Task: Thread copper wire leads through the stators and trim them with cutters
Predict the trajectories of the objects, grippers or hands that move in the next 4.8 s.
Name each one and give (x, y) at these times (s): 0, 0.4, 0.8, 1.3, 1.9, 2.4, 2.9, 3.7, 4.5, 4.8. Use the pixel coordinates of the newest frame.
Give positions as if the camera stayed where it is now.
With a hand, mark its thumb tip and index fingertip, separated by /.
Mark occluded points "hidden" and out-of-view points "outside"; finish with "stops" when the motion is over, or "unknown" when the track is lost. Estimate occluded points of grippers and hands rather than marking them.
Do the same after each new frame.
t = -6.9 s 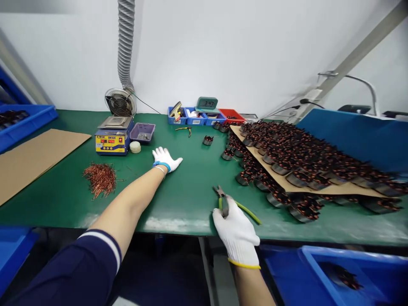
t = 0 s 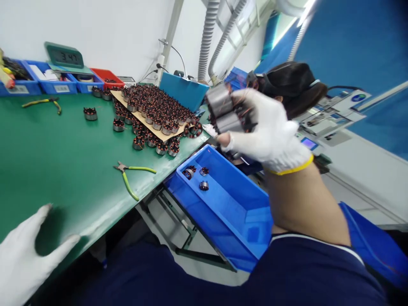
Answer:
bunch of copper-wound stators: (228, 115) (205, 28) (60, 182) (27, 199) (4, 189) outside outside stops
copper-wound stator: hidden hidden hidden (57, 196) (47, 189) (55, 189) (81, 190) (71, 200) (70, 195) (71, 199)
right hand: (217, 136)/(218, 103) (179, 125)/(175, 97) (63, 217)/(43, 184) (51, 225)/(31, 175) (38, 206)/(33, 166) (52, 203)/(43, 171) (84, 189)/(80, 168) (76, 186)/(71, 174) (86, 195)/(70, 176) (67, 187)/(58, 172)

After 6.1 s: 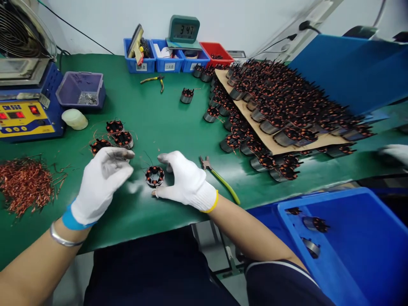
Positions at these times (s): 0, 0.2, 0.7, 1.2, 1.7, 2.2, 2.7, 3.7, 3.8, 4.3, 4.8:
copper-wound stator: (154, 177) (154, 177) (146, 185) (144, 186) (146, 182) (148, 182) (153, 177) (140, 173) (139, 173) (145, 179) (143, 180)
left hand: (135, 167)/(129, 153) (150, 195)/(141, 168) (154, 190)/(146, 159) (156, 192)/(133, 152) (156, 193)/(141, 150) (86, 147)/(107, 156) (126, 164)/(121, 180) (145, 179)/(138, 157) (145, 181)/(139, 160) (151, 183)/(142, 176) (150, 184)/(137, 181)
right hand: (155, 190)/(159, 159) (156, 193)/(167, 178) (149, 201)/(153, 154) (148, 198)/(143, 165) (147, 191)/(144, 163) (147, 192)/(146, 161) (154, 189)/(152, 156) (152, 194)/(151, 171) (149, 192)/(143, 184) (149, 184)/(146, 174) (146, 188)/(142, 177)

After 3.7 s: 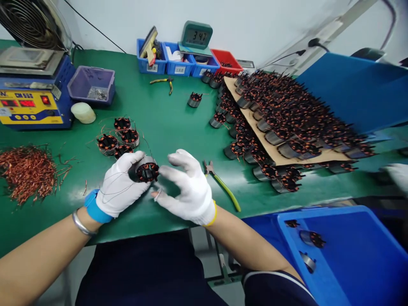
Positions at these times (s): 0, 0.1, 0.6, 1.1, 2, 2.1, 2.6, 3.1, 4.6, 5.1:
copper-wound stator: (145, 171) (144, 171) (149, 177) (147, 178) (148, 178) (148, 178) (148, 177) (147, 184) (147, 183) (140, 188)
left hand: (149, 178)/(143, 155) (149, 179)/(145, 157) (154, 182)/(145, 174) (153, 182)/(140, 178) (157, 182)/(140, 181) (155, 182)/(139, 181) (156, 183)/(152, 169) (155, 191)/(153, 181) (155, 182)/(154, 186) (145, 206)/(145, 175)
right hand: (156, 192)/(159, 170) (153, 190)/(149, 181) (153, 183)/(152, 172) (149, 187)/(147, 175) (162, 173)/(159, 175) (165, 172)/(160, 175) (161, 179)/(158, 177) (162, 181)/(161, 178) (159, 199)/(161, 201) (152, 203)/(157, 190)

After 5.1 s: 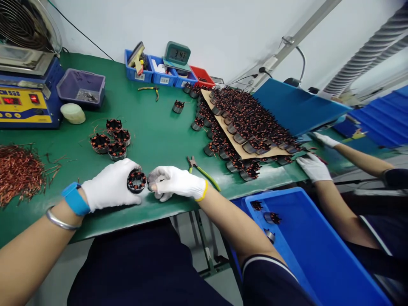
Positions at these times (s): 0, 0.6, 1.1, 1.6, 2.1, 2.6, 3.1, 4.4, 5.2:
copper-wound stator: (136, 181) (137, 172) (140, 165) (145, 166) (146, 167) (142, 179) (142, 178) (142, 185) (142, 183)
left hand: (142, 197)/(139, 171) (147, 182)/(138, 163) (146, 166)/(140, 151) (124, 145)/(121, 156) (151, 185)/(145, 158) (139, 158)/(146, 182) (134, 161)/(128, 173) (143, 192)/(139, 180) (148, 188)/(146, 179)
right hand: (150, 191)/(152, 182) (147, 170)/(149, 171) (150, 169)/(154, 171) (155, 167)/(157, 169) (155, 167)/(158, 171) (155, 179)/(158, 183) (153, 178)/(155, 181) (161, 220)/(154, 200) (155, 159)/(153, 148)

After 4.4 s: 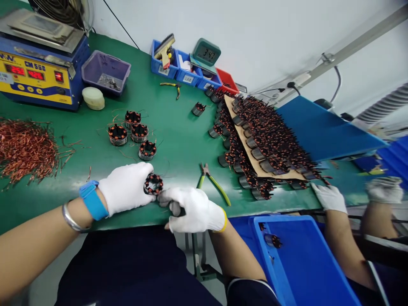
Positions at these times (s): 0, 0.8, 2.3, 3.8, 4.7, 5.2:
copper-wound stator: (153, 184) (154, 184) (153, 186) (173, 190) (166, 174) (161, 202)
left hand: (153, 192)/(150, 179) (161, 190)/(159, 179) (158, 194)/(159, 180) (162, 205)/(172, 202) (166, 187)/(168, 162) (162, 207)/(171, 196)
right hand: (169, 225)/(163, 202) (176, 162)/(173, 148) (168, 200)/(165, 190) (188, 186)/(186, 189) (183, 181)/(181, 184) (181, 193)/(176, 195)

